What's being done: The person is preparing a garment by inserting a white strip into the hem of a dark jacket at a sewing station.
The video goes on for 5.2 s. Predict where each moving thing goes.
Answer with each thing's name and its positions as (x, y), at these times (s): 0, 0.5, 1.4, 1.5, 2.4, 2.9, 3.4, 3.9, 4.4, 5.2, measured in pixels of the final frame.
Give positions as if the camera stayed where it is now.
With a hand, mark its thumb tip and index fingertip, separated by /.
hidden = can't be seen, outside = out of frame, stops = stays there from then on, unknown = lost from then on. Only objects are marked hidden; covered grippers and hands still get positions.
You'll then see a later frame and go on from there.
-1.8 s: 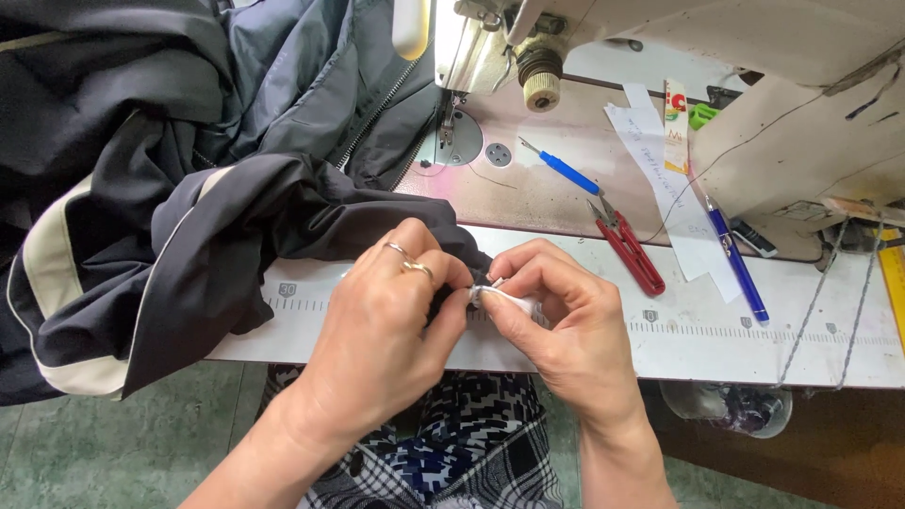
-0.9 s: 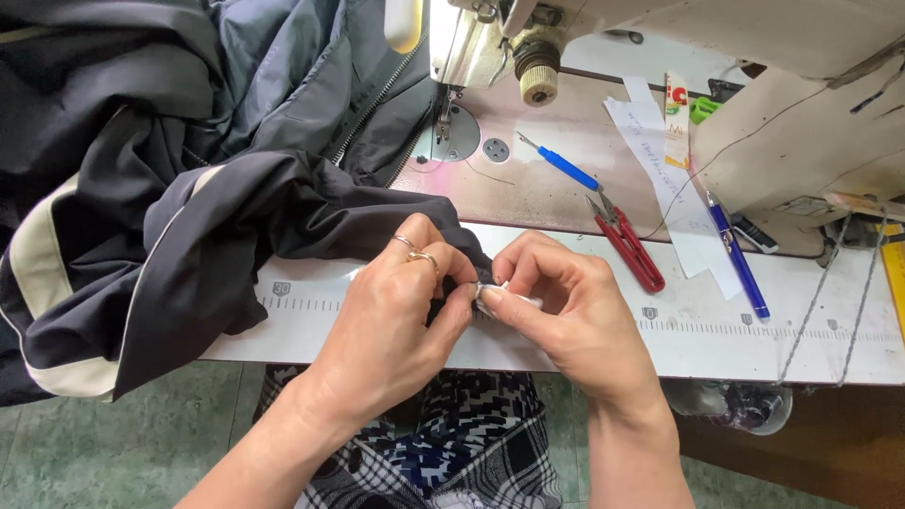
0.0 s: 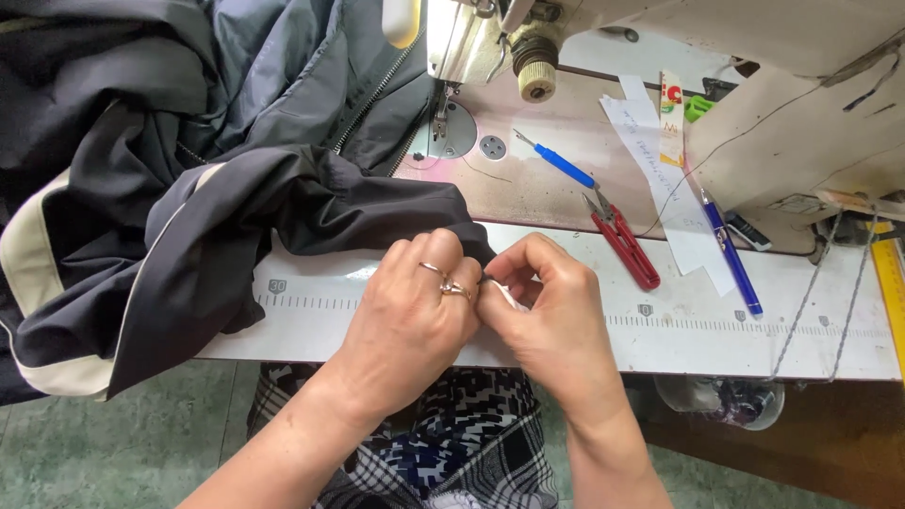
dark jacket with cream stripes: (205, 194) (202, 197) (193, 206) (190, 207) (185, 204) (185, 203) (194, 209) stops
white elastic strip: (506, 294) (493, 301) (490, 304) (485, 305) (491, 269) (485, 274) (491, 280) (505, 294) (514, 288) (506, 292)
left hand: (455, 260)/(459, 294) (461, 262)/(455, 270) (466, 272)/(469, 252) (469, 281)/(470, 266) (450, 258)/(440, 264) (453, 270)/(443, 274) (457, 274)/(458, 275) (451, 303)/(469, 273) (458, 278)/(444, 288) (461, 296)/(457, 289)
right hand: (488, 288)/(492, 285) (484, 278)/(487, 272) (488, 279)/(494, 280) (479, 282)/(488, 282) (484, 277)/(497, 262) (483, 280)/(494, 280) (475, 282)/(490, 279) (477, 290)/(494, 287) (485, 282)/(504, 279) (476, 287)/(497, 290)

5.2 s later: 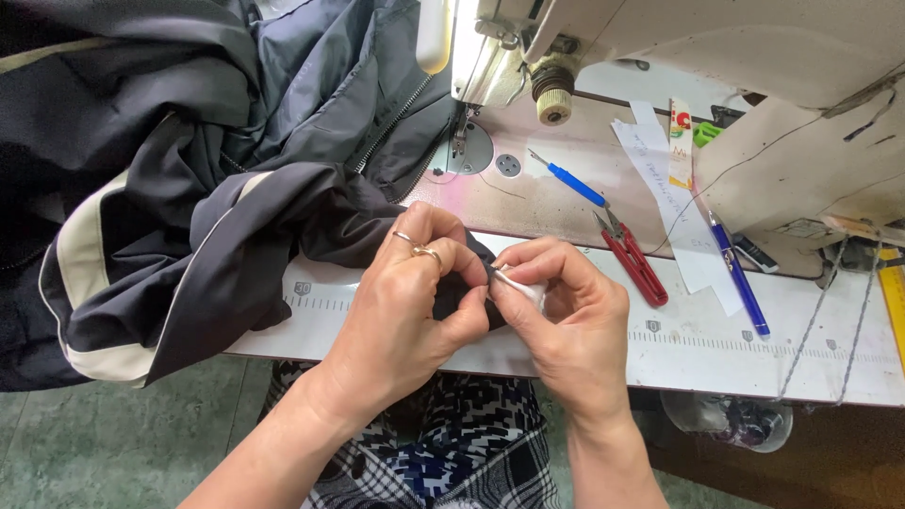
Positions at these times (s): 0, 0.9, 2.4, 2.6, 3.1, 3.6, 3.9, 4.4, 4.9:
white elastic strip: (520, 291) (507, 288) (506, 298) (488, 302) (497, 299) (486, 285) (485, 283) (489, 297) (486, 296)
left hand: (477, 294)/(474, 287) (471, 289)/(474, 287) (474, 286)/(464, 297) (475, 291)/(469, 299) (471, 275)/(466, 288) (464, 261)/(457, 271) (462, 263)/(460, 271) (473, 275)/(465, 284) (464, 270)/(460, 276)
right hand: (492, 286)/(511, 289) (495, 294)/(502, 289) (496, 308)/(508, 301) (490, 309)/(496, 311) (478, 310)/(493, 295) (490, 303)/(504, 273) (492, 301)/(499, 267) (500, 305)/(494, 288) (479, 315)/(491, 300)

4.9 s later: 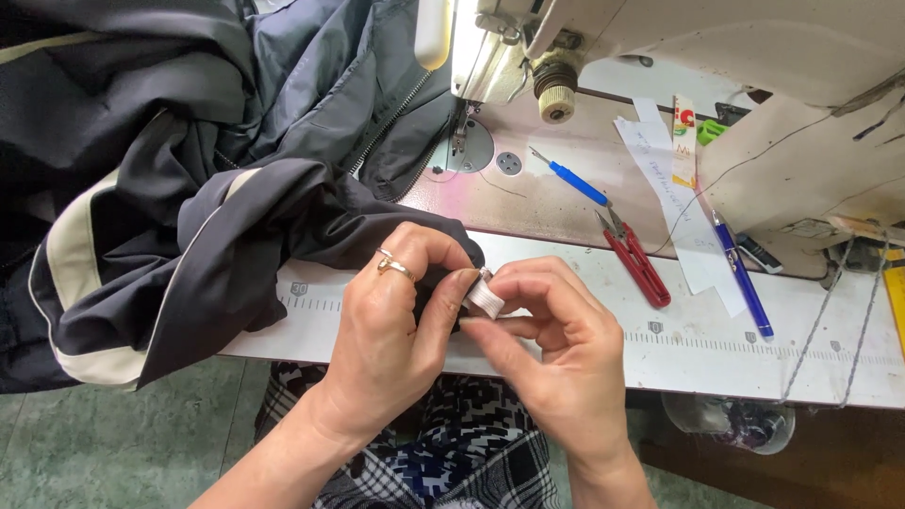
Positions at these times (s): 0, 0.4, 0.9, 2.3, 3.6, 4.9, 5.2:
dark jacket with cream stripes: (233, 198) (227, 197) (237, 200) (232, 199) (238, 196) (260, 141) (277, 133)
white elastic strip: (485, 297) (481, 291) (502, 300) (484, 310) (527, 280) (524, 248) (510, 236)
left hand: (462, 271)/(459, 276) (468, 279)/(463, 288) (479, 283)/(476, 290) (472, 301)/(460, 305) (458, 273)/(465, 272) (490, 238)/(501, 243) (480, 231)/(490, 223)
right hand: (478, 316)/(490, 300) (485, 303)/(488, 302) (494, 305)/(505, 310) (480, 315)/(487, 318) (518, 293)/(542, 297) (506, 255)/(532, 269) (497, 243)/(526, 250)

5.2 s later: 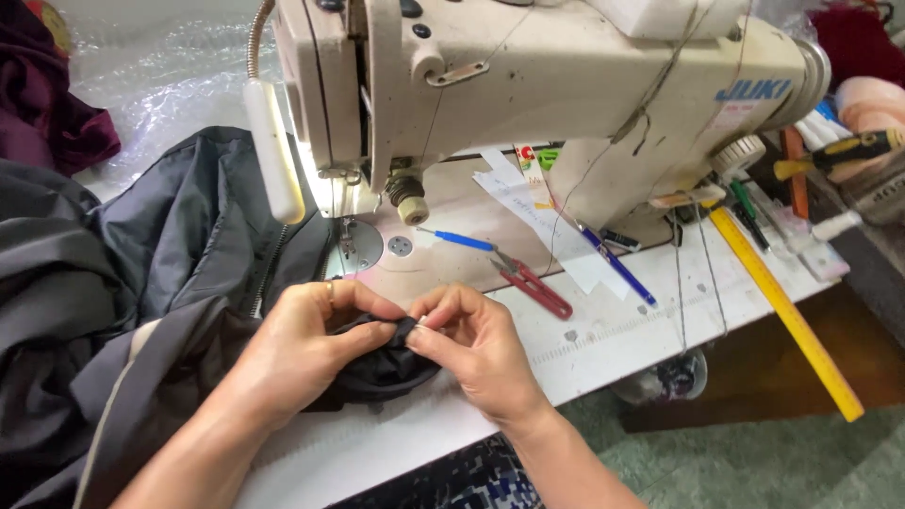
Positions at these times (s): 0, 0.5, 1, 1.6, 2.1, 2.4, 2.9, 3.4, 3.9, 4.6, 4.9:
dark jacket with cream stripes: (163, 328) (146, 308) (136, 321) (135, 324) (124, 336) (126, 340) (125, 342) (125, 343) (127, 343) (118, 349) (117, 352)
white elastic strip: (419, 325) (396, 277) (389, 296) (392, 307) (417, 301) (414, 304) (399, 301) hidden hidden (397, 286) (399, 287)
blue seam ripper: (461, 239) (461, 239) (461, 239) (461, 239) (461, 239) (461, 239) (461, 239) (461, 239) (461, 239) (442, 250) (445, 311)
left hand: (393, 329)/(399, 318) (377, 284)/(379, 274) (380, 294)/(381, 290) (388, 288)/(390, 284) (391, 318)/(388, 298) (349, 282)/(353, 263) (384, 304)/(373, 305) (377, 306)/(376, 315) (389, 298)/(384, 296) (373, 285)/(372, 279) (369, 283)/(371, 291)
right hand: (410, 335)/(436, 332) (397, 289)/(404, 276) (388, 303)/(389, 294) (383, 301)/(394, 290) (405, 291)/(424, 282) (403, 298)/(424, 290) (397, 304)/(410, 295) (390, 304)/(405, 299) (397, 299)/(416, 304) (454, 260)/(454, 252) (448, 315)/(436, 308)

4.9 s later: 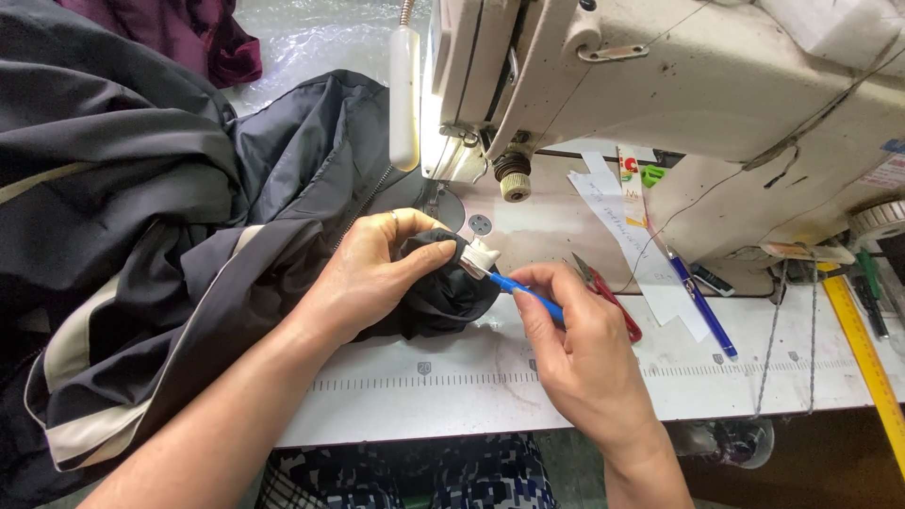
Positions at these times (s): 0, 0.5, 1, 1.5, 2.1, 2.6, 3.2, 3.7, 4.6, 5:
white elastic strip: (479, 257) (482, 258) (484, 261) (489, 275) (485, 272) (485, 279) (468, 305) (474, 293) (473, 285) (468, 289)
blue seam ripper: (520, 291) (520, 289) (508, 287) (521, 279) (501, 287) (494, 295) (474, 314) (483, 295) (503, 301) (493, 299)
left hand: (453, 245)/(452, 254) (454, 246)/(452, 256) (465, 280)/(462, 260) (466, 285)/(474, 272) (471, 292)/(478, 274) (465, 267)/(464, 283) (458, 287)/(446, 300) (461, 279)/(455, 292) (455, 272)/(443, 281) (460, 275)/(447, 284)
right hand: (522, 296)/(511, 287) (524, 292)/(513, 288) (509, 289)/(503, 284) (525, 287)/(517, 278) (511, 295)/(499, 283) (502, 303)/(501, 294) (485, 319)/(480, 313) (485, 304)/(491, 297) (511, 310)/(512, 302) (500, 306)/(499, 300)

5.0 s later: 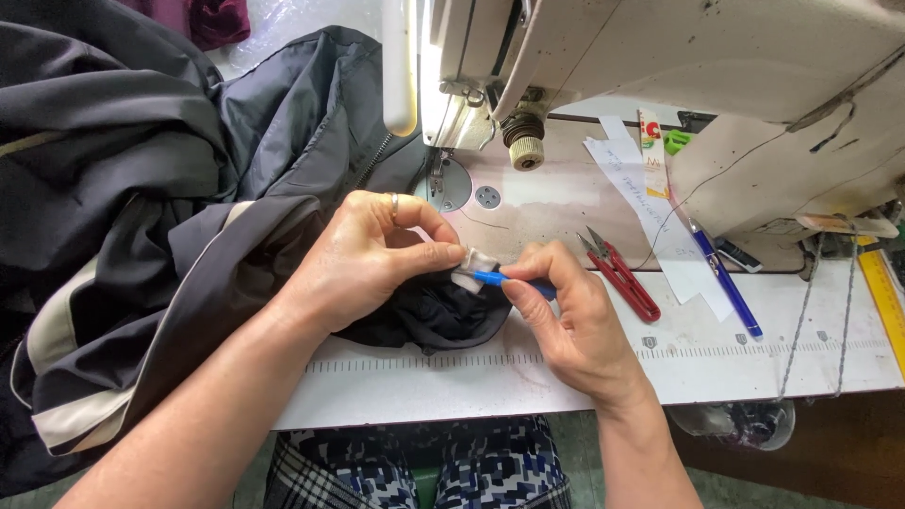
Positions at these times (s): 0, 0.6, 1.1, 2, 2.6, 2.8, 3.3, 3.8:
blue seam ripper: (501, 280) (513, 278) (524, 278) (501, 278) (517, 276) (509, 276) (501, 269) (503, 283)
left hand: (465, 253)/(451, 262) (460, 251)/(451, 261) (457, 253)/(450, 259) (469, 256)/(461, 260) (459, 240)/(452, 250) (460, 242)/(452, 250) (460, 244)/(454, 243) (457, 244)/(450, 255)
right hand: (509, 287)/(508, 280) (519, 280)/(519, 278) (533, 281)/(535, 280) (502, 284)/(504, 276) (522, 281)/(504, 268) (516, 283)/(500, 270) (511, 278)/(496, 262) (511, 285)/(496, 279)

